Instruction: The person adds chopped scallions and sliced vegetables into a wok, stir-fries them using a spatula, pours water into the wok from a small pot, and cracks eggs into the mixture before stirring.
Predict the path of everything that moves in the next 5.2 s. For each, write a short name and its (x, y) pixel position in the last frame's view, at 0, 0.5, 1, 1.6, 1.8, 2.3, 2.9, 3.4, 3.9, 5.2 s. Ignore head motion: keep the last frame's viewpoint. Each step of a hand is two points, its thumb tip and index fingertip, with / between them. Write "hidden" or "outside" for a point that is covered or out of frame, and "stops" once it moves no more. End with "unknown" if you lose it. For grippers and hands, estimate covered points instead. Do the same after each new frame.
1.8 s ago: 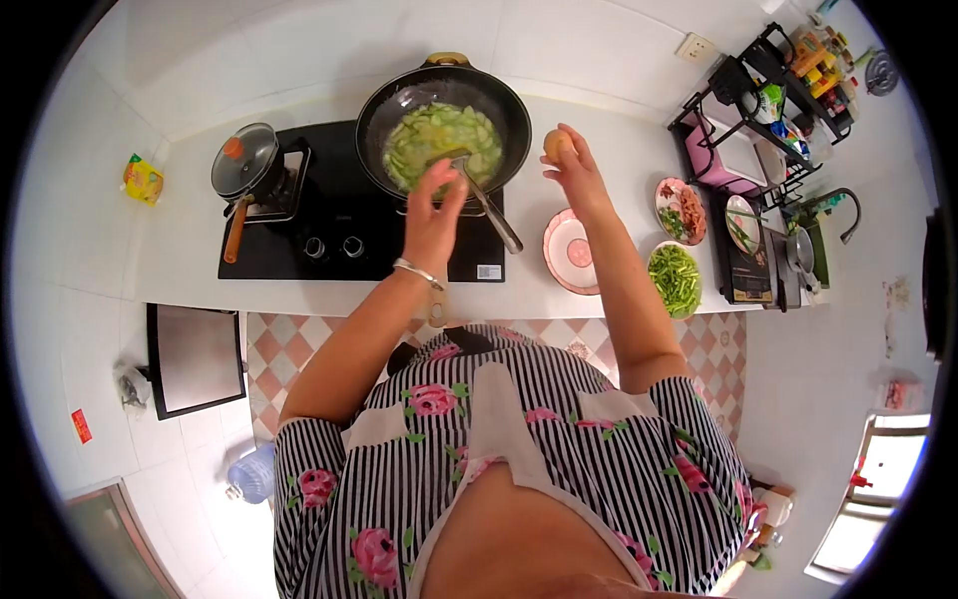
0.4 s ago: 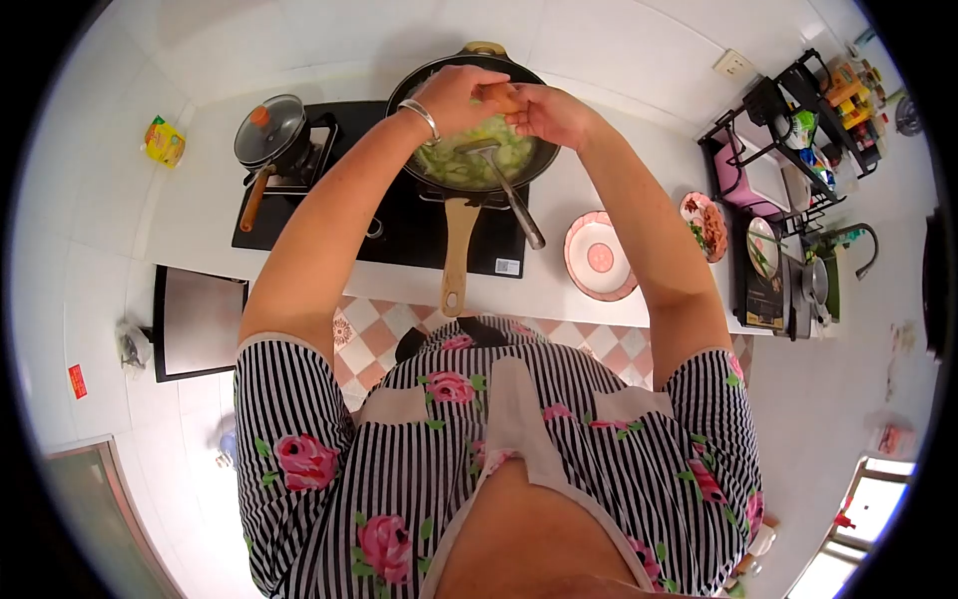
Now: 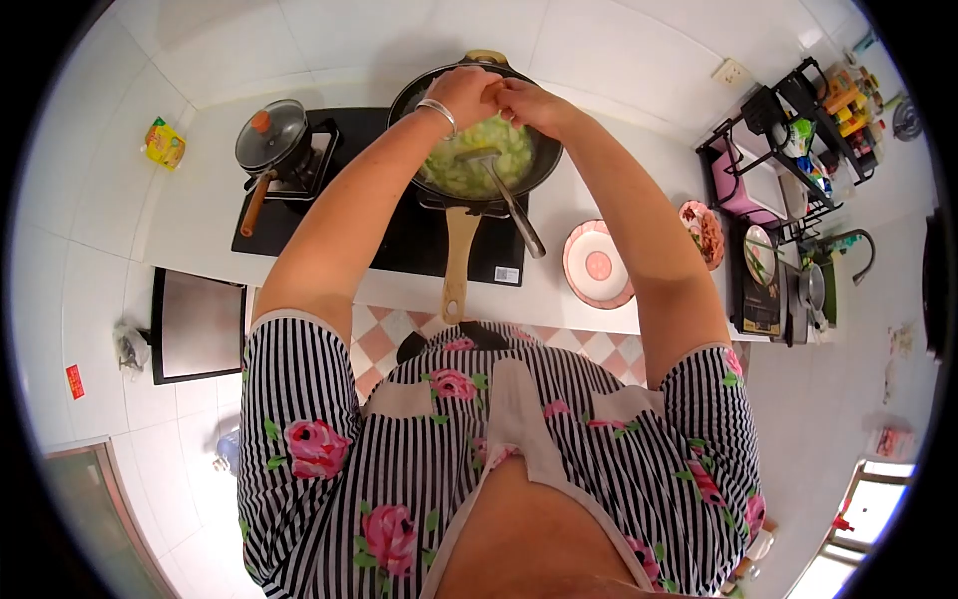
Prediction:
brown egg: (498, 97) (494, 85) (494, 78) (492, 49) (510, 63) (560, 106) (626, 178) (643, 486) hidden hidden
left hand: (493, 104)/(499, 86) (492, 95)/(502, 74) (495, 87)/(502, 64) (472, 57)/(493, 32) (466, 42)/(494, 23) (464, 89)/(494, 77) (591, 180)/(609, 112) (567, 223)/(581, 181) (541, 217)/(546, 171) (458, 279)/(440, 245)
right hand: (490, 97)/(486, 104) (484, 86)/(482, 92) (490, 77)/(496, 68) (499, 60)/(497, 33) (499, 49)/(497, 15) (503, 95)/(497, 50) (645, 164)/(624, 153) (652, 497)/(649, 483) (696, 382)/(682, 375) (534, 200)/(528, 183)

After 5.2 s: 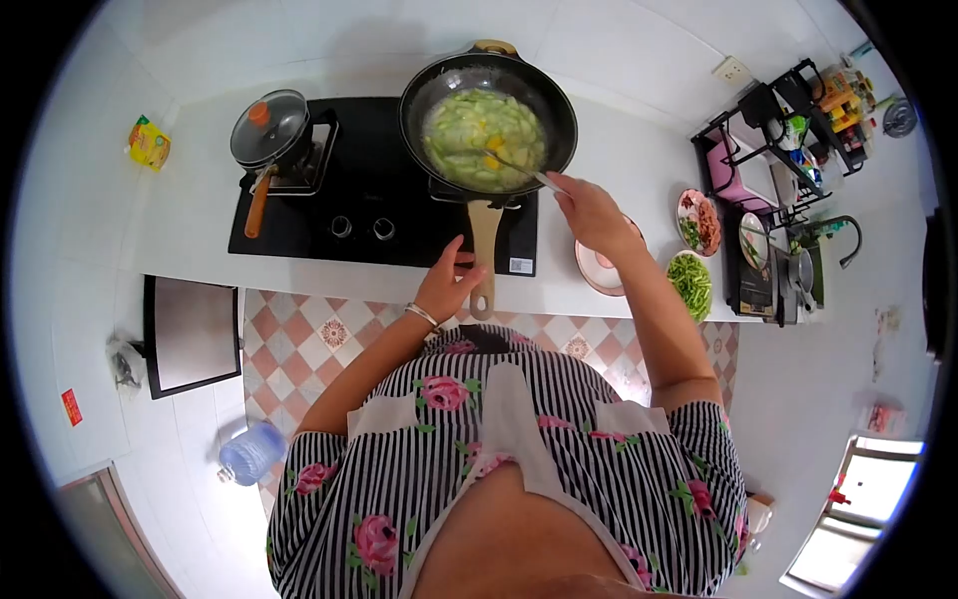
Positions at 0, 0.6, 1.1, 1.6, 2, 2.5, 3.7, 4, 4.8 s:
metal spatula: (524, 171) (534, 142) (546, 135) (526, 115) (568, 159) (540, 172) (541, 117) (552, 182) (563, 193)
left hand: (483, 273)/(459, 239) (486, 265)/(456, 234) (482, 268)/(453, 236) (475, 274)/(446, 240) (473, 276)/(445, 242) (475, 273)/(447, 239) (468, 281)/(438, 250) (471, 275)/(444, 242) (479, 256)/(469, 228)
right hand: (560, 194)/(553, 176) (572, 168)/(565, 154) (567, 161)/(564, 143) (546, 140)/(543, 125) (607, 181)/(601, 166) (590, 193)/(581, 183) (567, 139)/(560, 123) (587, 224)/(585, 200) (618, 316)/(625, 297)

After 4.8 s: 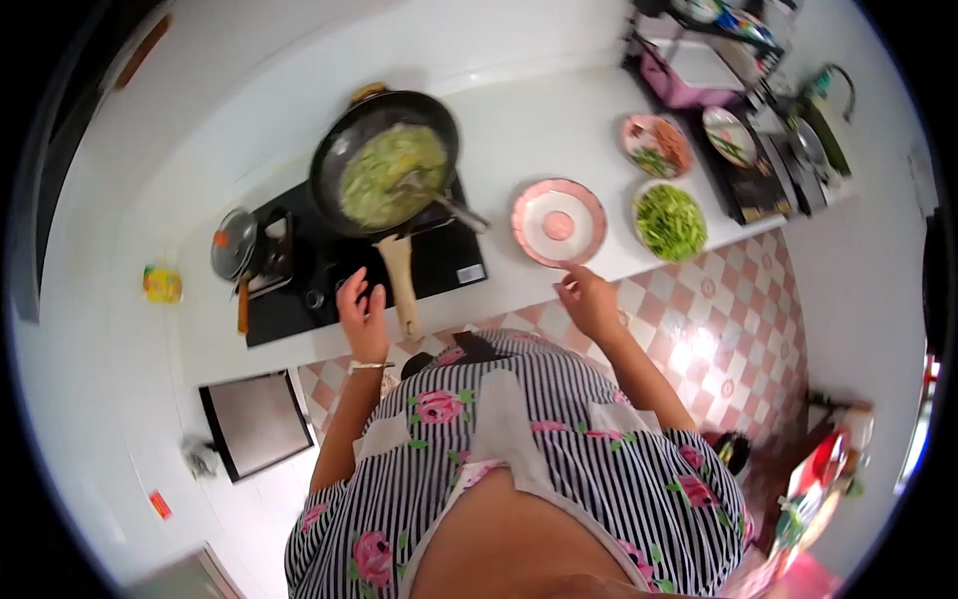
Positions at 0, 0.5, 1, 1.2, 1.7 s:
empty pink and white bowl: (558, 223) (558, 223) (564, 207) (574, 172) (581, 152)
left hand: (380, 291)/(363, 271) (396, 297)/(382, 280) (396, 320)/(378, 307) (393, 327)/(374, 314) (387, 328)/(367, 315)
right hand: (559, 291)/(563, 268) (593, 273)/(594, 268) (579, 237)/(569, 239) (584, 204)/(574, 204) (572, 203)/(563, 212)

